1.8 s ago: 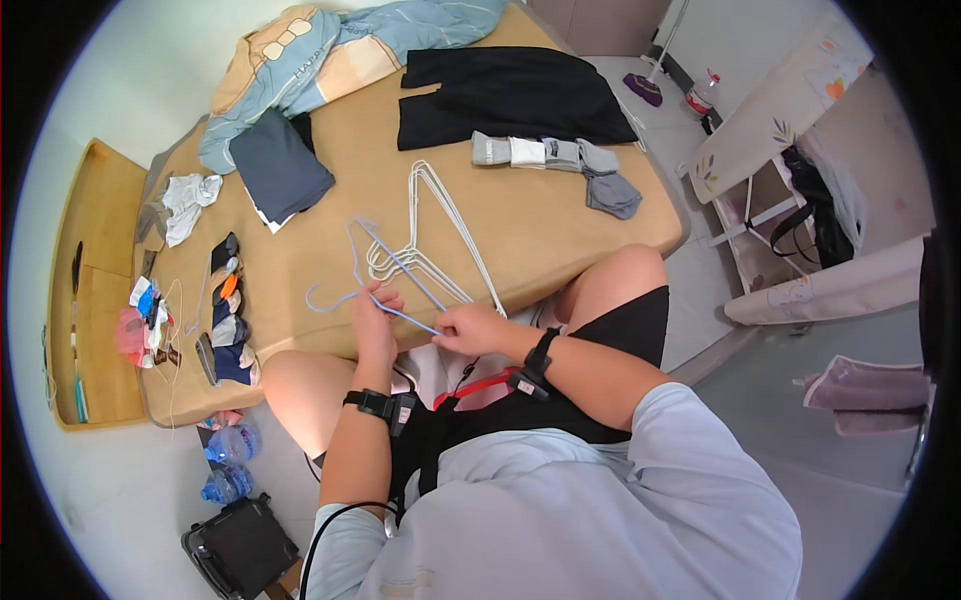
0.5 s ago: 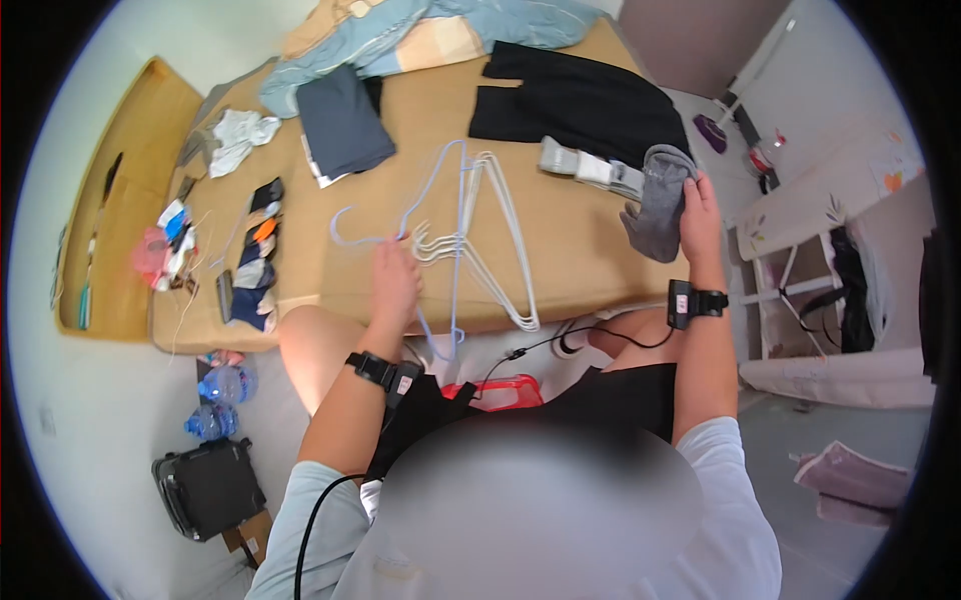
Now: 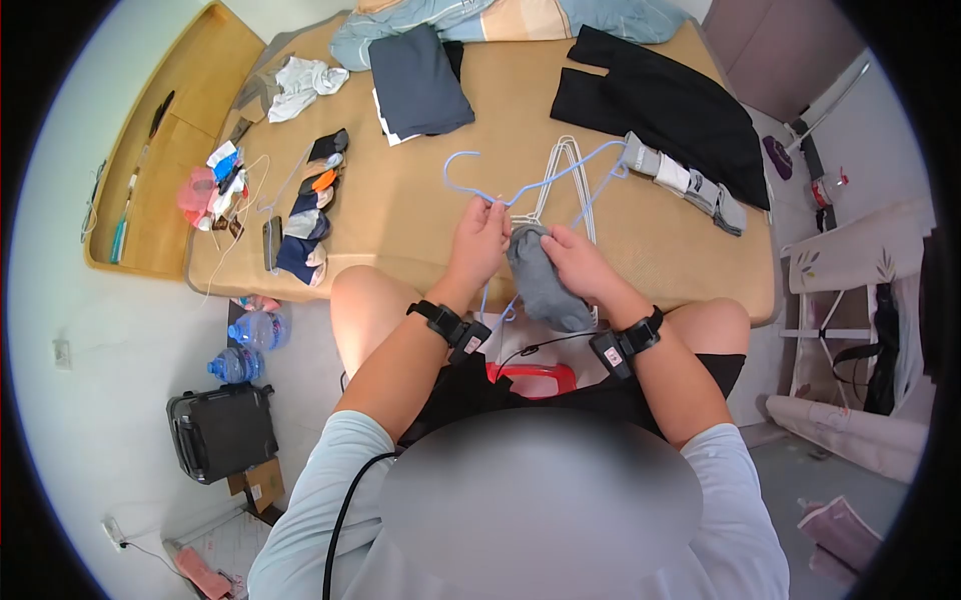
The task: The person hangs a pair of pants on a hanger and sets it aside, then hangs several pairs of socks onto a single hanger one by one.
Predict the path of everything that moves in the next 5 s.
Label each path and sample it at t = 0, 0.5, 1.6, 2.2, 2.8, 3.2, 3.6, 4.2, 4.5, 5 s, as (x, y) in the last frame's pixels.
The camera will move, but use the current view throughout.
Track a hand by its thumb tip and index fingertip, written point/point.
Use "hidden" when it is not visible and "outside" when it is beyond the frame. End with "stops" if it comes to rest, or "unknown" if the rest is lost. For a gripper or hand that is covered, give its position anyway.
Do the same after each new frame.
light blue clothes hanger: (503, 206) (540, 191) (439, 153) (434, 154) (428, 156) (435, 158) (439, 156) (449, 152) (444, 151) (457, 134)
dark gray pair of socks: (541, 277) (538, 296) (511, 252) (523, 262) (516, 261) (505, 252) (514, 272) (506, 279) (515, 284) (516, 261)
left hand: (498, 203)/(504, 211) (532, 191)/(536, 202) (426, 154)/(443, 158) (422, 156)/(441, 156) (417, 157)/(431, 159) (427, 158)/(441, 161) (429, 157)/(446, 160) (434, 153)/(457, 156) (433, 152)/(455, 150) (458, 165)/(463, 143)
right hand: (542, 242)/(538, 245) (521, 250)/(515, 243) (528, 249)/(508, 228) (521, 246)/(513, 236) (525, 247)/(507, 252) (517, 246)/(511, 237) (511, 260)/(506, 244) (511, 288)/(495, 251) (506, 279)/(499, 260) (514, 258)/(508, 241)

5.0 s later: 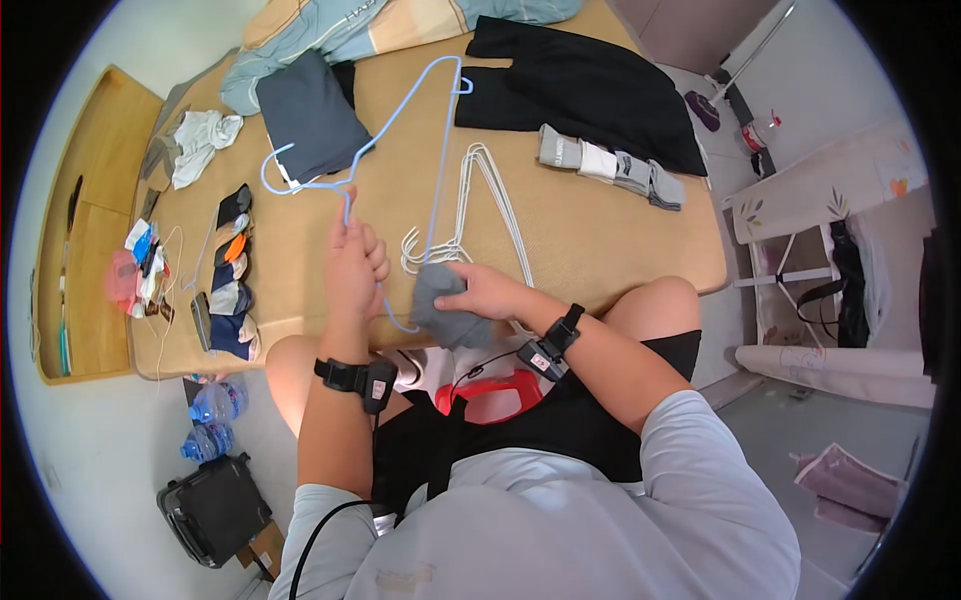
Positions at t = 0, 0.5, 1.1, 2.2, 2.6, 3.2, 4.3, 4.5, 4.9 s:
light blue clothes hanger: (348, 183) (332, 187) (339, 181) (355, 184) (371, 186) (435, 201) (451, 217) (447, 214) (419, 208)
dark gray pair of socks: (443, 301) (413, 293) (404, 292) (414, 300) (421, 308) (438, 332) (441, 343) (441, 348) (440, 335)
light gray pair of socks: (560, 148) (560, 148) (543, 167) (553, 213) (567, 212) (471, 284) (452, 300) (450, 303) (452, 277)
left hand: (355, 220)/(358, 191) (342, 220)/(344, 190) (346, 220)/(350, 192) (359, 220)/(366, 192) (374, 226)/(380, 197) (423, 242)/(438, 217) (434, 259)/(455, 231) (428, 258)/(450, 230) (414, 252)/(433, 223)
right hand: (439, 302)/(431, 283) (557, 196)/(551, 179) (558, 176)/(566, 166) (584, 246)/(582, 228) (581, 226)/(582, 215) (472, 275)/(470, 263) (451, 304)/(459, 294) (454, 307)/(471, 301) (540, 206)/(535, 205)

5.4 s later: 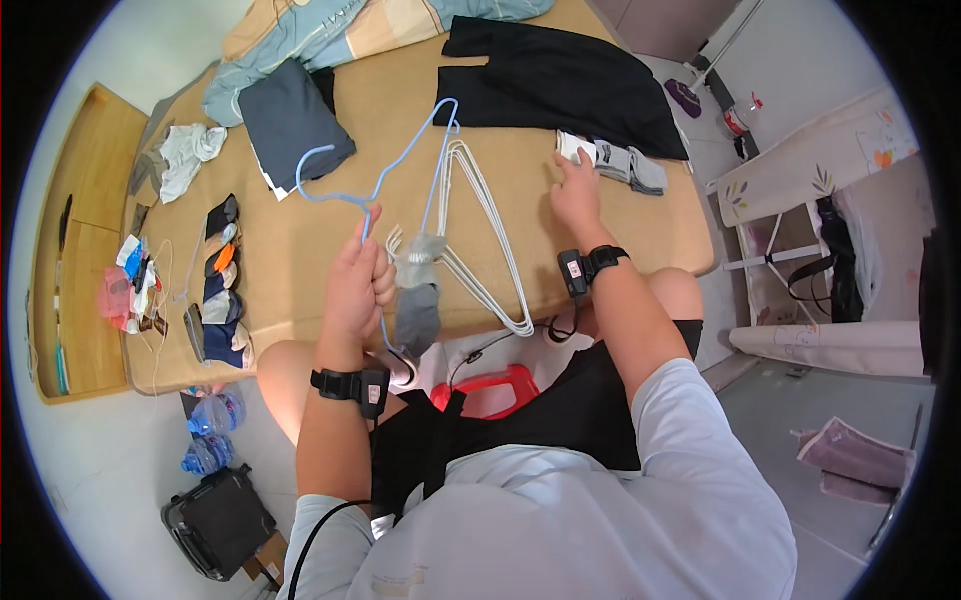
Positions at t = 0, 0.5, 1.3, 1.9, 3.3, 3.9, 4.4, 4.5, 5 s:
light blue clothes hanger: (369, 201) (364, 198) (371, 197) (379, 196) (396, 204) (396, 211) (397, 217) (395, 218) (383, 214)
dark gray pair of socks: (417, 318) (415, 313) (413, 321) (410, 322) (413, 334) (409, 340) (405, 346) (403, 348) (409, 339)
light gray pair of socks: (419, 261) (417, 257) (415, 263) (417, 265) (421, 284) (422, 292) (424, 298) (422, 302) (426, 293)
white and black pair of socks: (574, 148) (571, 154) (559, 186) (554, 211) (436, 245) (457, 249) (460, 260) (461, 260) (467, 253)
left hand: (372, 240)/(379, 211) (367, 235)/(375, 207) (372, 239)/(381, 208) (377, 239)/(387, 211) (392, 248)/(406, 218) unknown
right hand: (560, 184)/(559, 156) (565, 173)/(568, 167) (574, 191)/(568, 194) (559, 194)/(558, 190) (468, 256)/(463, 219) (479, 234)/(480, 232) (473, 230)/(467, 232) (471, 236)/(466, 240) (498, 207)/(491, 215)

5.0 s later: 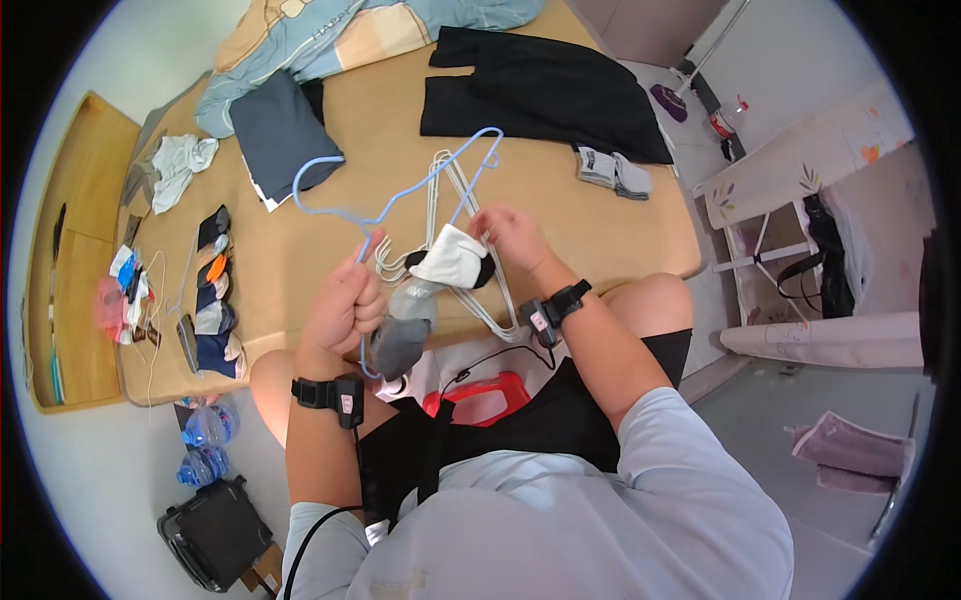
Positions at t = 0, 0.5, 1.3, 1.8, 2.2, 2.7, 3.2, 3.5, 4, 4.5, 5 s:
light blue clothes hanger: (371, 223) (359, 219) (373, 216) (383, 223) (402, 235) (408, 244) (422, 242) (421, 242) (407, 230) stops
light gray pair of socks: (413, 300) (403, 288) (400, 289) (403, 301) (413, 308) (415, 316) (423, 323) (421, 304) (415, 296) (408, 296) (405, 305)
white and black pair of socks: (452, 259) (428, 244) (425, 248) (426, 264) (439, 276) (446, 286) (453, 292) (441, 271) (436, 262) (427, 265) (421, 272)
gray and navy pair of socks: (596, 167) (596, 166) (558, 183) (467, 211) (460, 225) (485, 282) (492, 289) (472, 240) (463, 228) (449, 234) (437, 244)
gray pair of ankle socks: (632, 178) (632, 178) (632, 178) (632, 178) (632, 178) (632, 178) (632, 178) (632, 178) (632, 178) (608, 189) (535, 254)
left hand: (361, 265)/(383, 237) (354, 260)/(372, 231) (362, 256)/(381, 228) (371, 262)/(395, 237) (384, 275)/(410, 249) (389, 282)/(417, 259) (402, 282)/(427, 258) (407, 279)/(426, 256) (397, 268)/(414, 244) (394, 269)/(410, 242) (390, 273)/(407, 245)
right hand: (484, 215)/(477, 223) (592, 184)/(600, 172) (584, 167)/(584, 160) (509, 188)/(508, 176) (487, 209)/(486, 195) (467, 235)/(470, 232) (473, 239)/(489, 247) (532, 204)/(533, 204) (606, 202)/(616, 187) (618, 198)/(617, 191) (549, 249)/(548, 244)

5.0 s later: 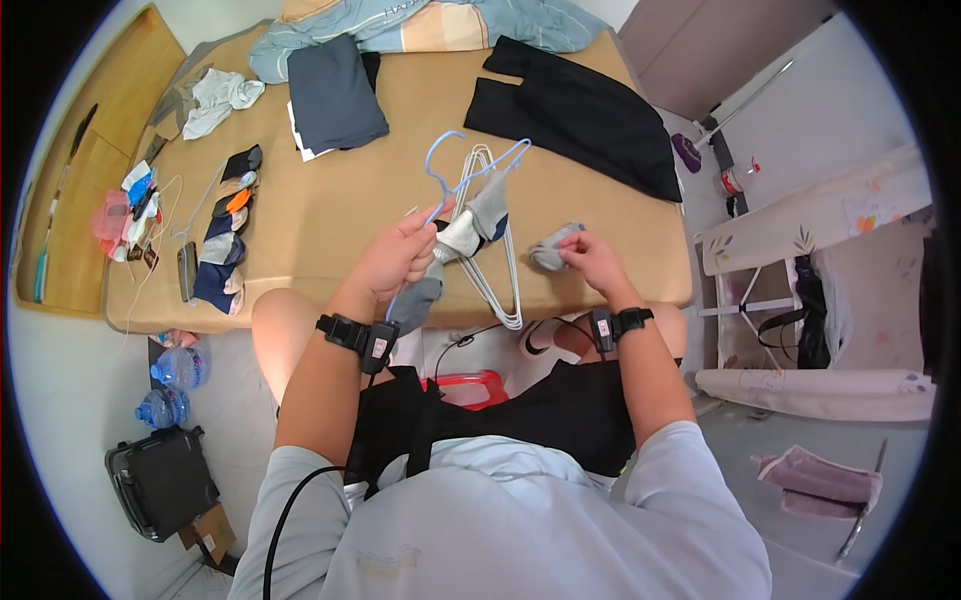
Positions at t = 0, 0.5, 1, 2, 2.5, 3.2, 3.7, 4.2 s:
light blue clothes hanger: (449, 193) (440, 192) (448, 199) (479, 236) (475, 244) (445, 221) (450, 195) (307, 136)
dark gray pair of socks: (413, 303) (413, 304) (414, 308) (426, 321) (423, 321) (409, 317) (398, 310) (327, 260)
light gray pair of socks: (437, 261) (434, 260) (442, 265) (461, 289) (460, 289) (443, 285) (432, 273) hidden
white and black pair of socks: (459, 234) (455, 233) (466, 240) (491, 268) (490, 266) (477, 264) (467, 248) (330, 179)
gray and navy pair of socks: (488, 207) (482, 201) (499, 214) (520, 269) (526, 255) (521, 247) (507, 226) (327, 148)
gray pair of ankle socks: (553, 249) (554, 259) (551, 259) (538, 224) (563, 230) (571, 219) (549, 200) (313, 110)
left hand: (433, 227)/(450, 208) (427, 227)/(444, 206) (433, 233)/(453, 214) (459, 262)/(478, 250) (459, 270)/(481, 255) (420, 248)/(447, 232) (420, 226)/(439, 240) (308, 151)/(322, 152)
right hand: (564, 249)/(564, 245) (570, 236)/(573, 244) (558, 242)/(560, 245) (526, 219)/(512, 209) (566, 202)/(581, 195) (559, 213)/(555, 206) (551, 207)/(555, 197) (537, 241)/(544, 241)

